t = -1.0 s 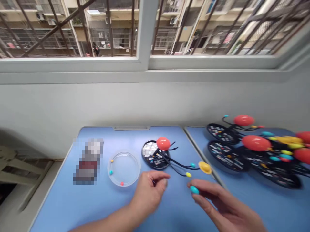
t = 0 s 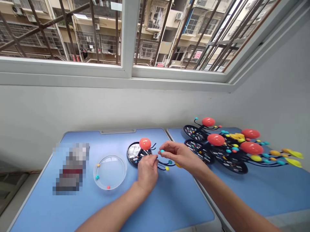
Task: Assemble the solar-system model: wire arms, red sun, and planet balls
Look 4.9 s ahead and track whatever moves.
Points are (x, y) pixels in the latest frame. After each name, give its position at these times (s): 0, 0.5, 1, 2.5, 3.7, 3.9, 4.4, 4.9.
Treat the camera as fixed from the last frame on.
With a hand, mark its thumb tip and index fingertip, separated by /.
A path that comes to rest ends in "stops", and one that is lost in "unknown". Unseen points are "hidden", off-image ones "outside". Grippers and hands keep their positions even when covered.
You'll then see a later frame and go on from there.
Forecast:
teal planet ball: (162, 151) (156, 155) (155, 156) hidden (156, 158) (157, 155) (158, 157) (157, 159)
left hand: (156, 160)/(160, 156) (154, 160)/(160, 160) (155, 160)/(161, 161) (157, 156)/(158, 168) (156, 159)/(162, 161) (155, 159)/(161, 161) (155, 159)/(160, 165) (157, 161)/(161, 169)
right hand: (161, 153)/(161, 153) (157, 156)/(155, 155) (154, 157)/(156, 158) (155, 158)/(160, 163) (157, 159)/(154, 161) (160, 158)/(154, 156) (160, 158)/(158, 160) (157, 159)/(161, 164)

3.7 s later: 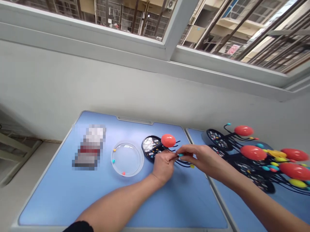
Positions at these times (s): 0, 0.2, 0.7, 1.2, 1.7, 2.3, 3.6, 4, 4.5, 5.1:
black solar-system model with red sun and wire arms: (160, 148) (160, 147) (162, 146) (163, 147) (161, 145) (164, 150) (166, 154) (167, 152) (165, 150) (165, 150)
teal planet ball: (180, 155) (180, 154) (179, 155) (180, 157) (179, 153) (185, 156) (186, 161) (185, 160) stops
left hand: (177, 157)/(183, 160) (176, 156)/(183, 160) (176, 157)/(182, 163) (177, 158)/(182, 168) (177, 156)/(183, 161) (183, 159)/(188, 162) (183, 164)/(187, 172) (184, 162)/(184, 174) (182, 163)/(188, 163) (169, 177)/(179, 165)
right hand: (181, 157)/(177, 158) (186, 157)/(178, 154) (184, 157)/(182, 159) (181, 157)/(186, 163) (182, 154)/(178, 153) (188, 160)/(184, 158) (187, 164)/(187, 168) (186, 162)/(194, 170) (192, 163)/(189, 157) (194, 150)/(184, 144)

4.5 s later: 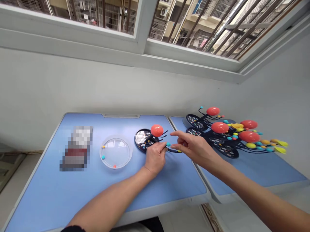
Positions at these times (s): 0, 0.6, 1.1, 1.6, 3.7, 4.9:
small red planet ball: (115, 166) (115, 166) (115, 166) (115, 166) hidden (168, 172)
left hand: (166, 147)/(171, 146) (156, 162)/(164, 150) (160, 157)/(166, 145) (158, 149)/(162, 140) (112, 162)/(113, 168) (177, 172)/(175, 177)
right hand: (172, 145)/(170, 140) (173, 133)/(165, 130) (170, 135)/(167, 137) (169, 137)/(168, 138) (161, 176)/(161, 185) (176, 172)/(174, 177)

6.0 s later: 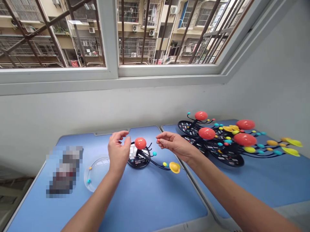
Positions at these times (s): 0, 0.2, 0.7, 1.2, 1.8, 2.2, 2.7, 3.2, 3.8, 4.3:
small red planet ball: (158, 140) (157, 140) (159, 144) (151, 135) (147, 138) stops
teal planet ball: (89, 181) (89, 181) (89, 181) (89, 181) (89, 181) (89, 181) (89, 181) (89, 181) (119, 179) (148, 177)
left hand: (129, 138)/(131, 135) (140, 134)/(143, 134) (139, 126)/(144, 132) (147, 141)/(149, 139) (147, 141)/(149, 140) (146, 142)/(149, 141) (147, 143)/(150, 142) (104, 157)/(107, 159) (93, 176)/(95, 180) (148, 175)/(148, 180)
right hand: (159, 140)/(158, 139) (158, 139)/(158, 138) (159, 138)/(160, 140) (150, 131)/(152, 133) (145, 135)/(146, 134) (145, 136)/(147, 138) (147, 137)/(149, 141) (155, 138)/(155, 138) (146, 190)/(143, 197) (148, 180)/(145, 180)

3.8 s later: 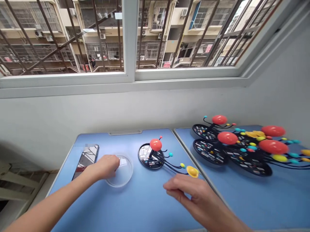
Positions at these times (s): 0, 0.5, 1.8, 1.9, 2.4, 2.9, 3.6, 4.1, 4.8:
teal planet ball: (137, 177) (167, 177) (169, 147) (168, 147) (166, 147) (167, 157) (162, 158) stops
left hand: (111, 171)/(113, 176) (170, 174)/(169, 179) (161, 165)/(163, 151) (161, 164)/(163, 150) (161, 157)/(162, 154) (159, 162)/(162, 159) (160, 162)/(160, 162) (162, 159)/(162, 159) (165, 157)/(162, 161)
right hand: (168, 188)/(165, 194) (169, 179)/(166, 178) (169, 150)/(168, 148) (167, 150)/(167, 148) (165, 150)/(164, 148) (170, 157)/(166, 158) (162, 158)/(160, 159) (161, 159)/(161, 159) (161, 157)/(166, 162)

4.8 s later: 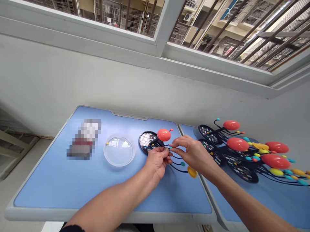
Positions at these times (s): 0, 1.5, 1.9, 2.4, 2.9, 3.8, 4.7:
teal planet ball: (170, 149) (177, 142) (176, 144) (173, 150) hidden hidden hidden
right hand: (170, 146)/(173, 152) (178, 142)/(177, 141) (176, 144)/(174, 144) (175, 147)/(174, 149) (175, 148)/(174, 153) (174, 147)/(171, 149) (174, 148)/(173, 156)

